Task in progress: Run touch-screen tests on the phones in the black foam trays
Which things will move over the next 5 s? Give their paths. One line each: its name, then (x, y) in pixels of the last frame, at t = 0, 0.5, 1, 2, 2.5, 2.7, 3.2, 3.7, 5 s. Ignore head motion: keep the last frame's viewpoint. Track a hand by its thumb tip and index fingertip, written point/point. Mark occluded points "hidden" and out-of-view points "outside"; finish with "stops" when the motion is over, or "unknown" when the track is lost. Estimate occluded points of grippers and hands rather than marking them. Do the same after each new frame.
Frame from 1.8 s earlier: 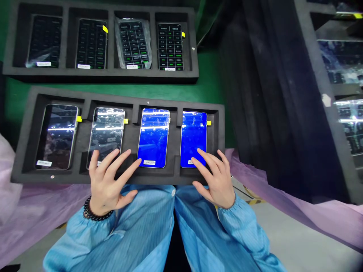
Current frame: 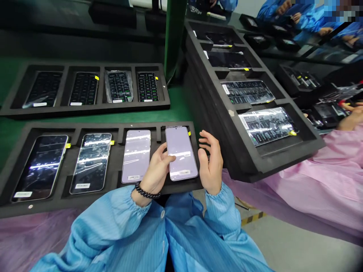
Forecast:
smartphone with lilac test screen: (181, 153) (156, 170) (151, 182) (158, 192) (157, 192) (157, 192) (153, 186) (150, 187) (176, 159)
clear protective film with yellow tab: (181, 153) (155, 171) (148, 187) (128, 198) (116, 195) (117, 193) (117, 196) (111, 194) (176, 159)
left hand: (180, 153)/(175, 142) (145, 170)/(143, 159) (136, 183)/(135, 169) (155, 180)/(156, 169) (150, 177)/(158, 167) (149, 176)/(157, 165) (145, 173)/(150, 156) (142, 172)/(149, 158) (177, 155)/(178, 147)
right hand: (201, 149)/(202, 132) (171, 148)/(174, 160) (158, 208)/(161, 203) (158, 154)/(148, 163) (162, 151)/(146, 159) (161, 154)/(147, 155) (155, 203)/(137, 160) (158, 196)/(136, 161) unknown

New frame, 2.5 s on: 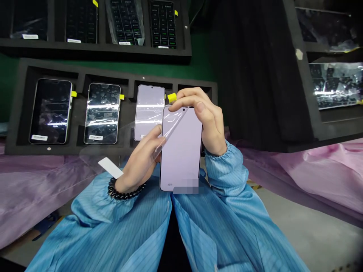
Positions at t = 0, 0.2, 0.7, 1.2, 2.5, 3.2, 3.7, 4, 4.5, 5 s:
smartphone with lilac test screen: (181, 149) (181, 149) (174, 143) (172, 143) (202, 120) (206, 114) stops
smartphone with lilac test screen: (149, 112) (149, 112) (149, 112) (149, 112) (149, 112) (149, 112) (159, 112) (165, 111) (174, 145) (174, 148)
clear protective film with yellow tab: (139, 141) (139, 140) (139, 143) (133, 140) (201, 120) (203, 116) stops
clear protective film with yellow tab: (149, 112) (149, 112) (149, 112) (149, 112) (149, 112) (149, 112) (158, 114) (163, 113) (170, 146) (173, 152)
left hand: (170, 135)/(177, 128) (169, 134)/(176, 126) (165, 129)/(168, 114) (163, 128)/(167, 117) (199, 118)/(199, 111) (141, 92)/(142, 90) (157, 120)/(147, 107) (160, 108)/(155, 102) (160, 128)/(161, 114) (156, 139)/(151, 115)
right hand: (194, 100)/(169, 112) (189, 106)/(168, 109) (175, 160)/(159, 110) (178, 155)/(158, 111) unknown

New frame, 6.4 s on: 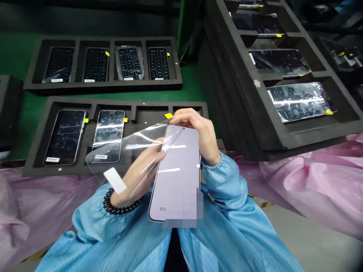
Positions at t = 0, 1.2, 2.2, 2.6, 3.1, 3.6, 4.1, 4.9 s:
smartphone with lilac test screen: (176, 174) (172, 170) (167, 160) (149, 135) (154, 135) stops
clear protective film with yellow tab: (136, 153) (130, 160) (152, 153) (149, 135) (154, 135) stops
left hand: (172, 149)/(178, 138) (165, 147)/(171, 136) (156, 141)/(163, 131) (141, 124)/(142, 117) (134, 176)/(139, 157) (140, 178)/(143, 154) stops
right hand: (189, 114)/(171, 126) (174, 139)/(160, 125) (185, 121)/(172, 112) (207, 148)/(197, 137) (193, 168)/(184, 156) stops

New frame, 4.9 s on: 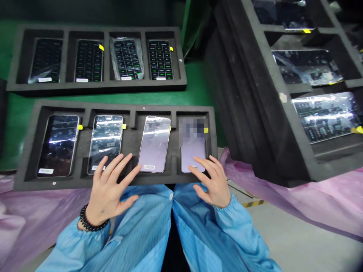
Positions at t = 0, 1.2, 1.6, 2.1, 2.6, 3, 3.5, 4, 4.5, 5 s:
black foam tray: (122, 145) (122, 145) (122, 145) (122, 145) (123, 147) (149, 143) (150, 139) stops
left hand: (139, 192)/(142, 165) (133, 189)/(139, 158) (154, 158)/(159, 133) (161, 158)/(168, 142) (47, 136)/(33, 113) (69, 157)/(31, 148) (94, 150)/(38, 140) (90, 155)/(47, 141) (60, 200)/(70, 181) (57, 172)/(55, 148)
right hand: (195, 183)/(188, 169) (203, 175)/(198, 155) (209, 155)/(203, 143) (207, 155)/(201, 144) (208, 164)/(208, 148) (176, 138)/(164, 132) (142, 143)/(136, 140) (136, 145)/(126, 132) (131, 166)/(120, 163) (120, 145)/(116, 132)

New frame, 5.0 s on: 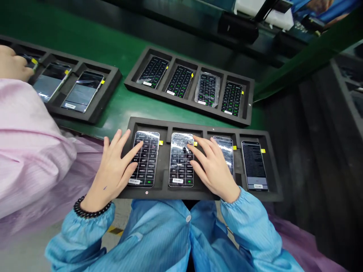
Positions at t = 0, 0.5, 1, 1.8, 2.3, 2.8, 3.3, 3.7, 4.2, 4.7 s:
left hand: (134, 160)/(144, 142) (127, 172)/(144, 165) (142, 158)/(148, 142) (136, 151)/(140, 136) (142, 148)/(146, 133) (126, 163)/(131, 141) (126, 169)/(132, 145) (129, 170)/(135, 146) stops
right hand: (191, 160)/(187, 146) (192, 163)/(188, 165) (186, 154)/(184, 141) (181, 147)/(179, 135) (192, 149)/(191, 139) (181, 162)/(177, 152) (193, 170)/(188, 159) (191, 181)/(184, 170) (178, 201)/(171, 188) (196, 196)/(189, 186)

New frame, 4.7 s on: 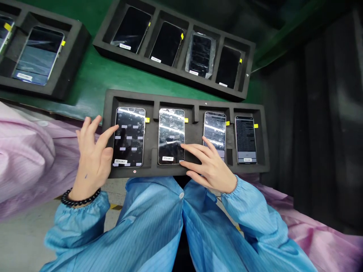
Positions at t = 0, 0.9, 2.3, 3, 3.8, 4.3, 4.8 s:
left hand: (110, 149)/(118, 125) (108, 150)/(121, 135) (106, 168)/(112, 147) (124, 149)/(116, 113) (119, 118)/(124, 103) (99, 90)/(110, 77) (97, 90)/(110, 79)
right hand: (187, 171)/(180, 163) (134, 149)/(128, 136) (140, 170)/(140, 165) (137, 157)/(133, 148) (160, 115)/(160, 110) (163, 117)/(162, 109) (177, 118)/(177, 112)

